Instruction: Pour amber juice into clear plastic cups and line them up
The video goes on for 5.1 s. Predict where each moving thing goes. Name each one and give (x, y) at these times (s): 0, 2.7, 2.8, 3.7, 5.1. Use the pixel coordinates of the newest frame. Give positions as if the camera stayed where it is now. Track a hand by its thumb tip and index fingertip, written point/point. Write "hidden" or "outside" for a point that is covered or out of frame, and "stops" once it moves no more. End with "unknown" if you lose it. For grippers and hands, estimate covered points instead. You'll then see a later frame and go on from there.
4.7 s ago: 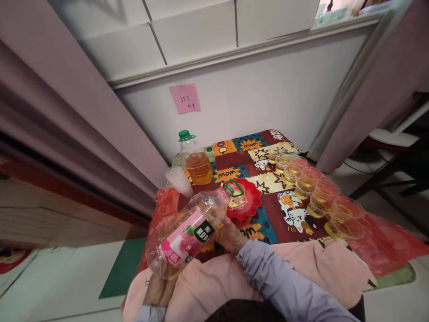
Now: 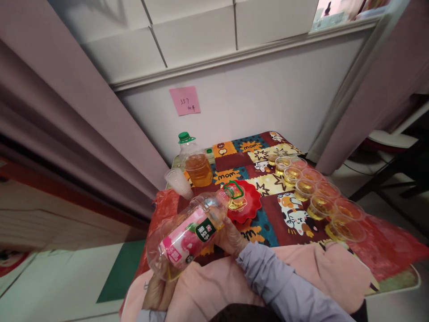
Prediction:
juice bottle with pink label: (188, 233) (179, 248) (183, 246) (180, 248) hidden
clear plastic cup: (236, 197) (236, 197) (236, 197) (234, 199) (260, 161)
left hand: (168, 254)/(168, 240) (165, 283)/(155, 248) stops
right hand: (222, 215)/(204, 210) (192, 270)/(194, 213) unknown

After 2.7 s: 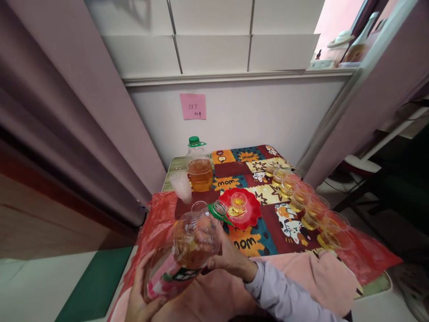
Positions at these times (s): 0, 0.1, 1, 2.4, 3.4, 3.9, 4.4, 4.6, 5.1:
clear plastic cup: (239, 204) (239, 204) (236, 206) (259, 172) stops
clear plastic cup: (199, 211) (199, 211) hidden hidden hidden hidden hidden (233, 204) (237, 207)

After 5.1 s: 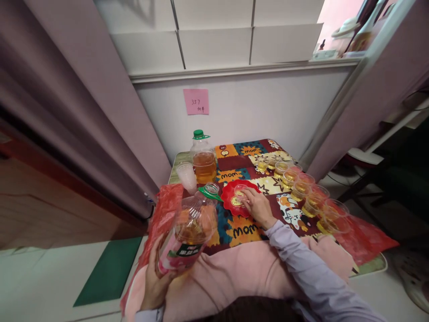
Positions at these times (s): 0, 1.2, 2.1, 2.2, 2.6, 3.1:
juice bottle with pink label: (188, 233) (196, 232) (203, 228) (201, 228) (201, 224) (199, 221)
left hand: (174, 268)/(162, 237) (185, 266)/(159, 234) (193, 262)/(175, 231) (191, 260)/(172, 229) (187, 250)/(175, 225) (178, 248)/(173, 234)
right hand: (243, 199)/(240, 193) (220, 225)/(213, 197) (226, 214)/(219, 196) (228, 215)/(219, 197) (228, 212)/(223, 196) (227, 210)/(222, 196)

